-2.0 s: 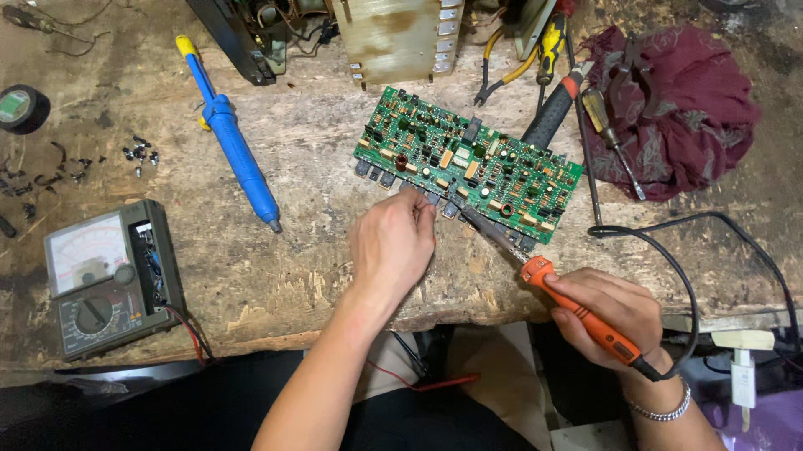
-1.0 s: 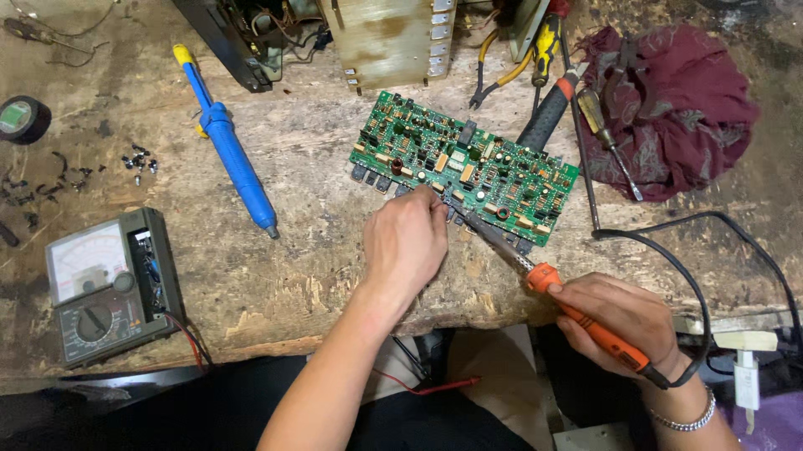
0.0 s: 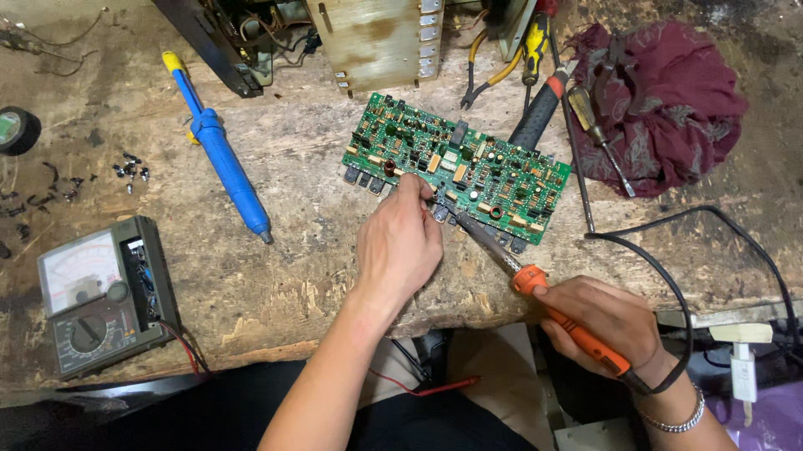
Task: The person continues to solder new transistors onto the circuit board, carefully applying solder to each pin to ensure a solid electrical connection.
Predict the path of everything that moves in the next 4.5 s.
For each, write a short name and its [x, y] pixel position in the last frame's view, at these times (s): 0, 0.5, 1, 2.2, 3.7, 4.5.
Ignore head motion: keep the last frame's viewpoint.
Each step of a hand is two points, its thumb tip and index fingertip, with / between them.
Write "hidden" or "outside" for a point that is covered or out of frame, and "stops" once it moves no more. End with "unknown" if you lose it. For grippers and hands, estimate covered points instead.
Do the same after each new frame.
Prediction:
orange soldering iron: [543, 292] [537, 290] [536, 286] [506, 205] [542, 262] [543, 267]
left hand: [418, 217]/[425, 195] [417, 215]/[433, 195] [392, 205]/[404, 190] [423, 234]/[424, 224] [426, 197]/[427, 201] [426, 199]/[426, 205]
right hand: [544, 320]/[538, 297] [540, 317]/[532, 295] [539, 312]/[528, 290] [505, 226]/[497, 208] [554, 280]/[540, 259] [552, 288]/[536, 265]

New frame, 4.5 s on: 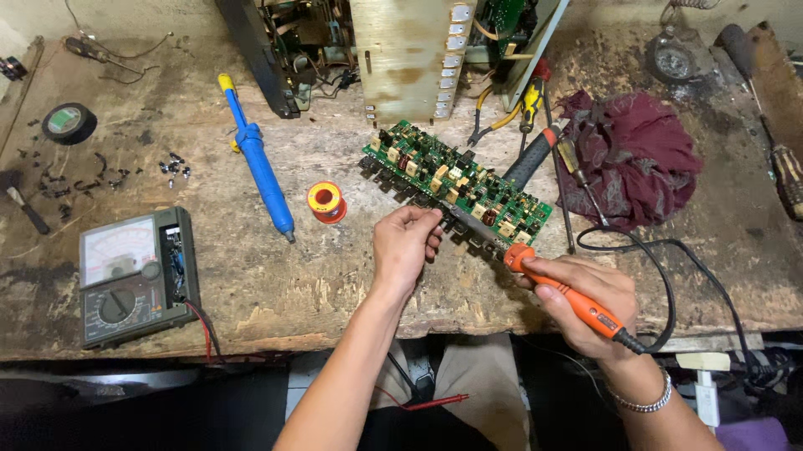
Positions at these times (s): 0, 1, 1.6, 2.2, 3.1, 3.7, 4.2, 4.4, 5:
orange soldering iron: [533, 267] [530, 269] [524, 268] [522, 269] [523, 271] [521, 269] [542, 257] [542, 256] [553, 258]
left hand: [437, 212]/[436, 218] [433, 216]/[434, 221] [432, 216]/[434, 224] [428, 220]/[431, 226] [432, 217]/[430, 229] [430, 215]/[427, 227] [432, 196]/[423, 213] [429, 198]/[420, 211] [437, 192]/[426, 206]
right hand: [539, 284]/[527, 265] [535, 290]/[524, 271] [528, 289]/[518, 270] [527, 289]/[518, 272] [528, 294]/[519, 274] [529, 295]/[519, 272] [554, 271]/[540, 251] [555, 272]/[540, 252] [561, 276]/[546, 255]

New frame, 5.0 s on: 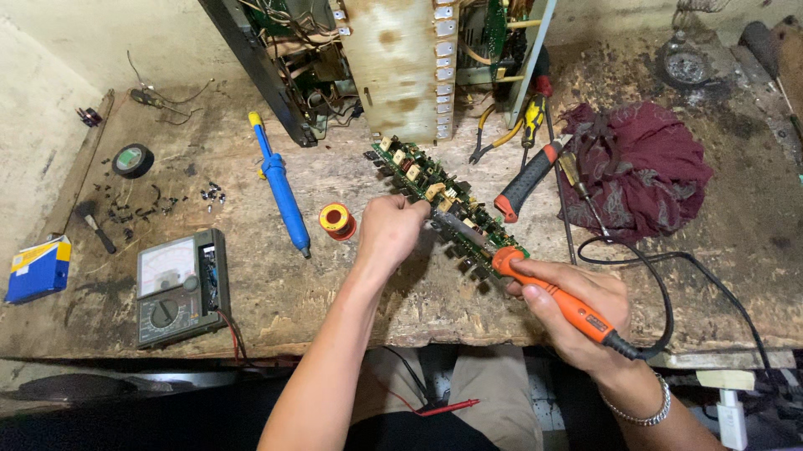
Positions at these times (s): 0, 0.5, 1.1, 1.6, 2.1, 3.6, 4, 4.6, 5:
orange soldering iron: [522, 271] [523, 270] [520, 271] [481, 250] [475, 272] [529, 210] [538, 211] [494, 247] [489, 245]
green circuit board: [444, 203] [444, 203] [444, 204] [427, 220] [381, 225] [437, 196] [444, 186] stops
blue desoldering pump: [277, 180] [277, 180] [277, 180] [277, 180] [277, 180] [277, 180] [256, 175] [427, 352] [451, 337]
small transistor: hidden hidden hidden [406, 247] [360, 240] [373, 236] stops
left hand: [427, 209]/[413, 223] [427, 211]/[412, 223] [425, 217]/[409, 228] [404, 248]/[401, 259] [359, 253]/[353, 258] [316, 192]/[297, 185] [272, 181]/[255, 179] [416, 359]/[435, 310] [444, 343]/[458, 309]
right hand: [528, 287]/[516, 267] [530, 288]/[518, 268] [528, 290]/[517, 267] [470, 278]/[466, 258] [474, 320]/[473, 281] [519, 242]/[512, 216] [509, 248]/[516, 218] [527, 285]/[510, 253] [511, 293]/[495, 252]

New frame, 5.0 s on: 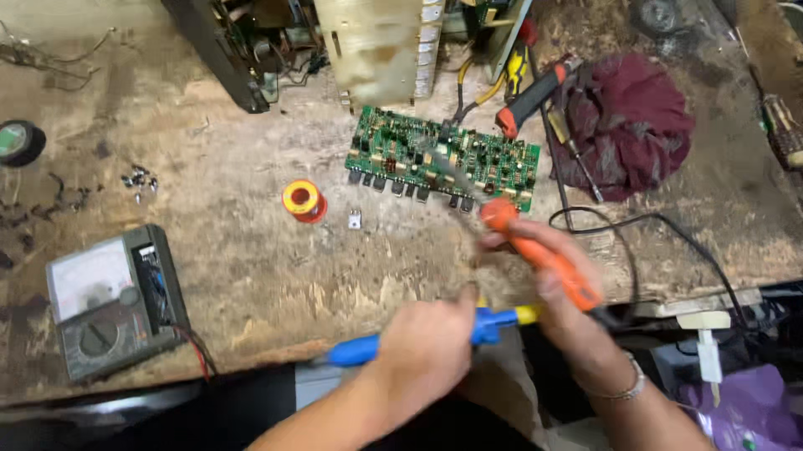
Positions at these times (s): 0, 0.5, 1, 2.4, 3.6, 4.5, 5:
orange soldering iron: [511, 227] [517, 269] [516, 264] [554, 276] [558, 244] [508, 166] [529, 240]
green circuit board: [442, 158] [442, 158] [442, 158] [442, 158] [442, 158] [411, 172] [403, 154]
blue desoldering pump: [458, 330] [367, 105] [354, 130] [309, 207] [400, 283] [368, 180] [347, 132]
left hand: [452, 337]/[462, 297] [351, 99]/[368, 62] [322, 143]/[351, 91] [334, 235]/[351, 189] [431, 316]/[413, 266] [371, 198]/[358, 173] [383, 134]/[345, 115]
right hand: [552, 281]/[512, 233] [536, 294]/[525, 267] [536, 287]/[524, 264] [592, 305]/[572, 274] [577, 280]/[566, 250] [492, 208]/[492, 173] [537, 280]/[530, 246]

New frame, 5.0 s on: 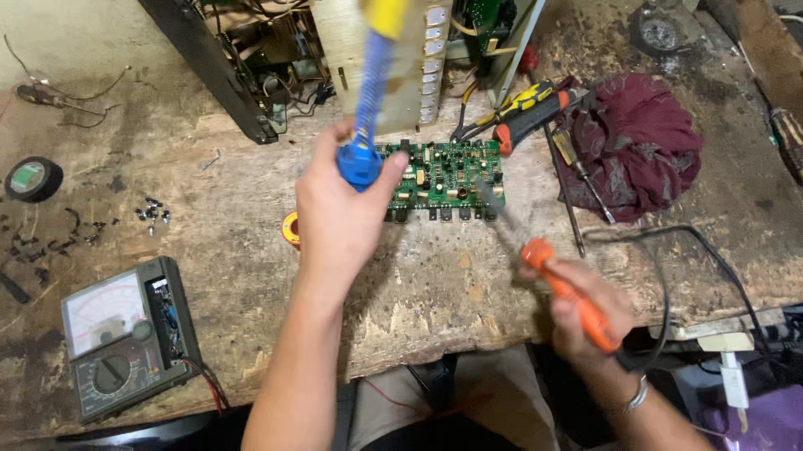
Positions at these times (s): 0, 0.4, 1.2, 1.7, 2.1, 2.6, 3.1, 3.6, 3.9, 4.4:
orange soldering iron: [545, 263] [494, 286] [493, 283] [497, 279] [498, 277] [606, 278] [446, 363] [523, 278] [505, 273] [509, 274]
blue desoldering pump: [360, 160] [316, 119] [351, 149] [361, 150] [351, 144] [440, 393] outside [383, 341] [244, 134] [301, 143]
left hand: [396, 162]/[357, 143] [319, 106]/[310, 74] [342, 162]/[350, 114] [354, 161]/[353, 116] [335, 152]/[350, 133] [435, 417]/[425, 364] [454, 432]/[461, 377] [414, 399]/[402, 302] [189, 159]/[235, 89] [273, 159]/[293, 109]
right hand: [555, 305]/[546, 269] [507, 314]/[498, 287] [505, 303]/[495, 281] [510, 298]/[499, 278] [514, 302]/[500, 278] [665, 335]/[626, 286] [489, 433]/[450, 380] [545, 302]/[535, 270] [522, 296]/[513, 272] [528, 296]/[518, 273]

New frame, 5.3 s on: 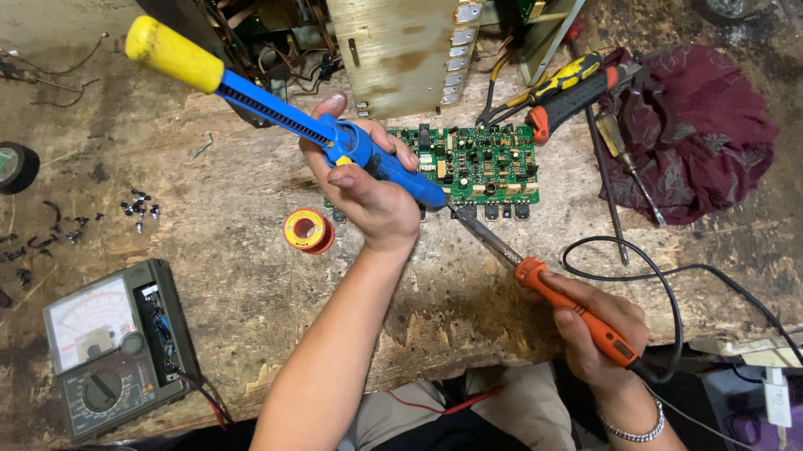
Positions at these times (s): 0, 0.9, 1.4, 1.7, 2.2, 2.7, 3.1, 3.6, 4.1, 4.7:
orange soldering iron: [542, 279] [597, 294] [459, 413] [605, 298] [537, 282] [537, 287] [538, 286] [539, 285] [526, 279] [533, 274]
blue desoldering pump: [351, 147] [387, 325] outside [447, 399] [333, 152] [356, 171] [325, 175] [358, 172] [328, 176] [329, 176]
left hand: [332, 174]/[340, 108] [414, 356]/[399, 313] [472, 432]/[467, 401] outside/[441, 386] [314, 185]/[317, 120] [372, 199]/[344, 138] [326, 208]/[313, 141] [380, 198]/[350, 141] [327, 210]/[317, 143] [329, 210]/[318, 141]
right hand: [561, 309]/[551, 281] [638, 333]/[618, 292] outside/[465, 415] [628, 351]/[610, 303] [552, 312]/[541, 285] [554, 311]/[544, 284] [554, 313]/[544, 286] [560, 310]/[548, 283] [540, 303]/[529, 272] [548, 293]/[538, 267]

